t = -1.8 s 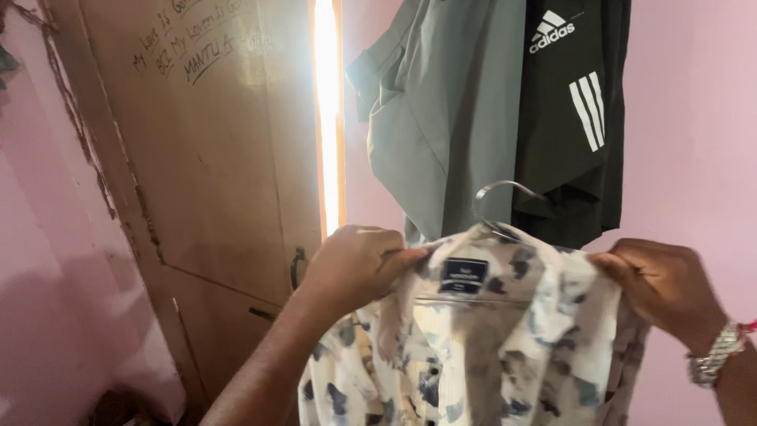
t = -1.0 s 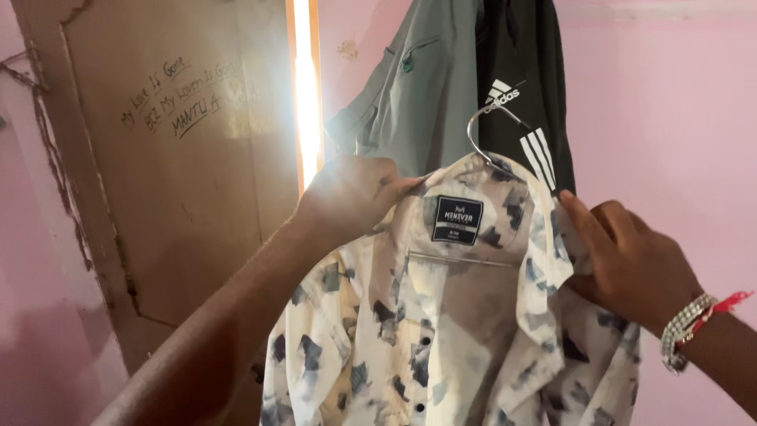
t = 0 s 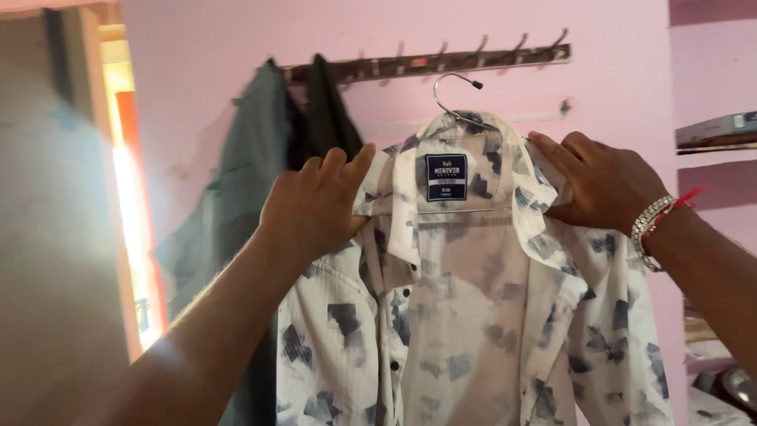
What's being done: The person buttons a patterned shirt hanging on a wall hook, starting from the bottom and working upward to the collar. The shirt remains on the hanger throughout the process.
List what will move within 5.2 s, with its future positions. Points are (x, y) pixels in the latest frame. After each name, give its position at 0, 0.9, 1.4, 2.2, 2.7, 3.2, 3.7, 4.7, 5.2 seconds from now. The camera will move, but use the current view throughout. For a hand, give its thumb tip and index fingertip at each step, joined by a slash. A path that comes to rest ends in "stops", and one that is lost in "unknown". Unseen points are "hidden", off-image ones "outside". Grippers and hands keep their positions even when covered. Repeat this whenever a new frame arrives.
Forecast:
white patterned shirt with hanger: (467, 296) (539, 249) (523, 265) (556, 361) (544, 381) (545, 371) (525, 374) (539, 404) (535, 403)
left hand: (365, 228)/(362, 148) (414, 115)/(419, 72) (440, 157)/(429, 109) outside outside outside outside outside outside
right hand: (544, 219)/(533, 138) (610, 99)/(602, 33) (628, 124)/(645, 73) outside outside outside outside outside outside

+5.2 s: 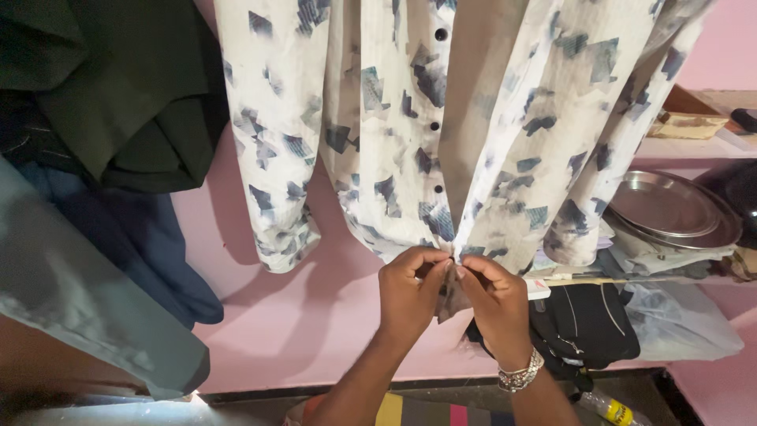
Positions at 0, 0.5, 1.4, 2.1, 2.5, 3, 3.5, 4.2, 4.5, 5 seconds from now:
white patterned shirt with hanger: (444, 130) (447, 131) (447, 131) (446, 122) (457, 119) (456, 127) (447, 131) (452, 133) (457, 138) (448, 137)
left hand: (445, 262)/(444, 257) (452, 263)/(450, 259) (452, 270)/(451, 276) (452, 266)/(452, 260) (448, 213)/(449, 202) (464, 229)/(467, 229) (441, 208)/(442, 200) (460, 236)/(454, 229) (466, 235)/(468, 233) (475, 239)/(475, 239)
right hand: (461, 273)/(456, 264) (457, 269)/(461, 257) (464, 280)/(465, 262) (444, 224)/(450, 223) (456, 235)/(448, 233) (464, 252)/(465, 265) (482, 229)/(479, 220) (477, 237)/(488, 229) (483, 240)/(478, 229) (489, 237)/(483, 232)

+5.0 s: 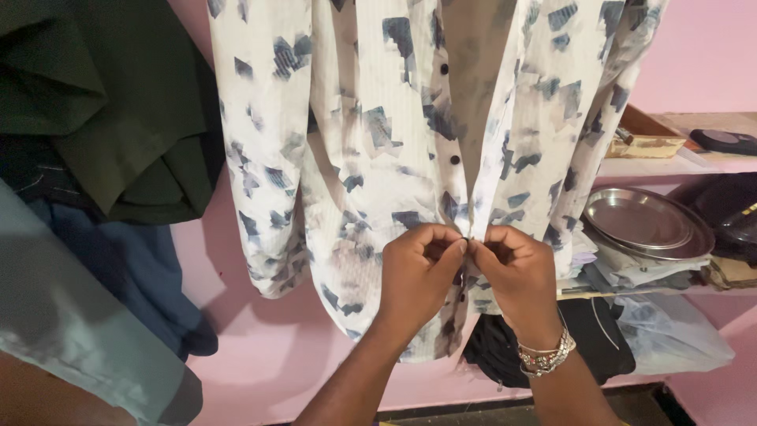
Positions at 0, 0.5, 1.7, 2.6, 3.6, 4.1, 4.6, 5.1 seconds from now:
white patterned shirt with hanger: (432, 154) (425, 151) (428, 150) (435, 143) (445, 119) (443, 112) (439, 130) (437, 128)
left hand: (460, 245)/(460, 245) (455, 233)/(455, 234) (451, 224)/(451, 225) (444, 232)/(438, 229) (455, 162)/(453, 149) (454, 167)/(445, 155) (466, 180)/(473, 160) (465, 179)/(469, 164)
right hand: (473, 243)/(468, 239) (472, 242)/(468, 231) (456, 240)/(461, 226) (462, 240)/(454, 235) (454, 184)/(449, 182) (500, 170)/(497, 169) (483, 176)/(488, 177) (479, 187)/(474, 178)

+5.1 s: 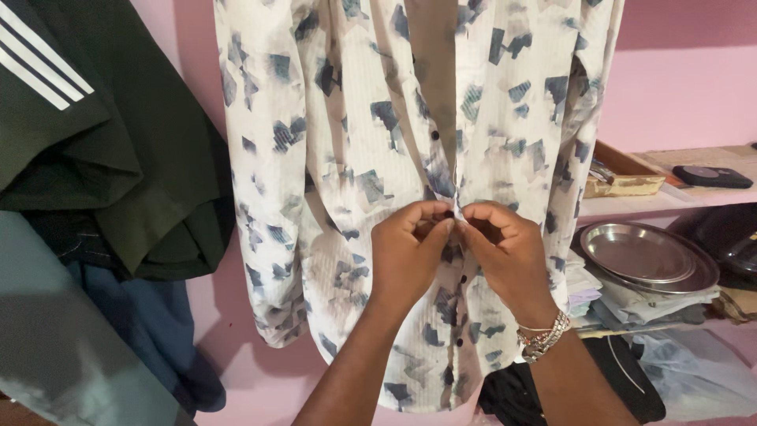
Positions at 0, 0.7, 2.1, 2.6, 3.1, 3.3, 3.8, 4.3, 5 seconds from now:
white patterned shirt with hanger: (420, 178) (418, 180) (423, 172) (420, 180) (426, 176) (427, 173) (435, 171) (432, 172) (422, 155)
left hand: (447, 221)/(450, 208) (442, 208)/(446, 201) (451, 220)/(449, 213) (449, 213)/(447, 208) (446, 214)/(448, 204) (453, 212)/(447, 208) (443, 211)/(440, 214) (437, 212)/(433, 216) (413, 127)/(392, 98)
right hand: (462, 227)/(457, 219) (457, 216)/(451, 212) (462, 220)/(456, 217) (460, 221)/(458, 213) (461, 223)/(458, 210) (457, 220)/(460, 210) (447, 227)/(458, 212) (445, 234)/(447, 202) (430, 141)/(455, 100)

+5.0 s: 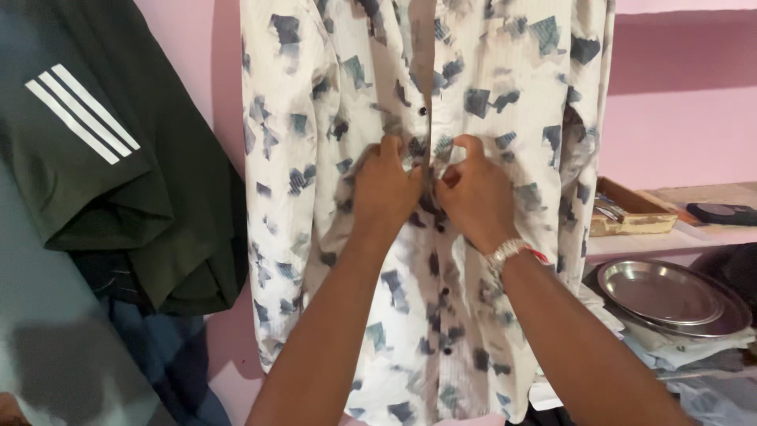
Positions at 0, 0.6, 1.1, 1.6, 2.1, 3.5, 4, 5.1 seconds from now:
white patterned shirt with hanger: (426, 195) (429, 176) (430, 173) (428, 183) (418, 188) (413, 191) stops
left hand: (418, 169)/(397, 144) (412, 179)/(413, 169) (427, 185)/(429, 177) (432, 184)/(431, 172) (436, 183)/(436, 169) (436, 181)/(439, 174) (439, 170)/(435, 169) (431, 166)/(427, 174)
right hand: (433, 182)/(455, 145) (423, 166)/(451, 153) (443, 178)/(447, 178) (454, 184)/(461, 183) (446, 187)/(440, 184) (450, 191)/(446, 185) (446, 180)/(446, 174) (445, 188)/(440, 156)

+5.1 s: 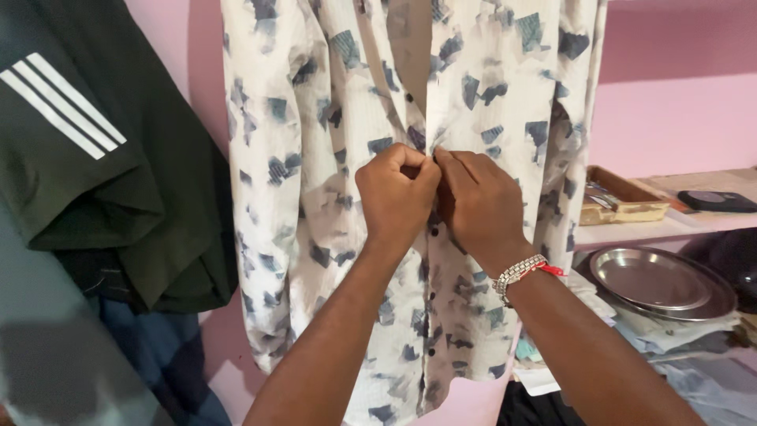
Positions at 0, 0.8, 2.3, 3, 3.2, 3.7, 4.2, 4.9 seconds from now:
white patterned shirt with hanger: (408, 183) (414, 193) (432, 163) (420, 164) (423, 165) (417, 163) (414, 158) (411, 161)
left hand: (431, 159)/(427, 167) (433, 152)/(431, 160) (466, 65)/(466, 43) (378, 25)/(368, 36) (419, 85)/(410, 64) (425, 100)/(425, 87) (424, 94)/(423, 93) (420, 96)/(422, 91)
right hand: (445, 181)/(441, 148) (444, 172)/(444, 145) (442, 127)/(459, 89) (445, 75)/(447, 70) (460, 80)/(461, 75) (444, 89)/(444, 88) (435, 101)/(439, 102) (435, 102)/(434, 100)

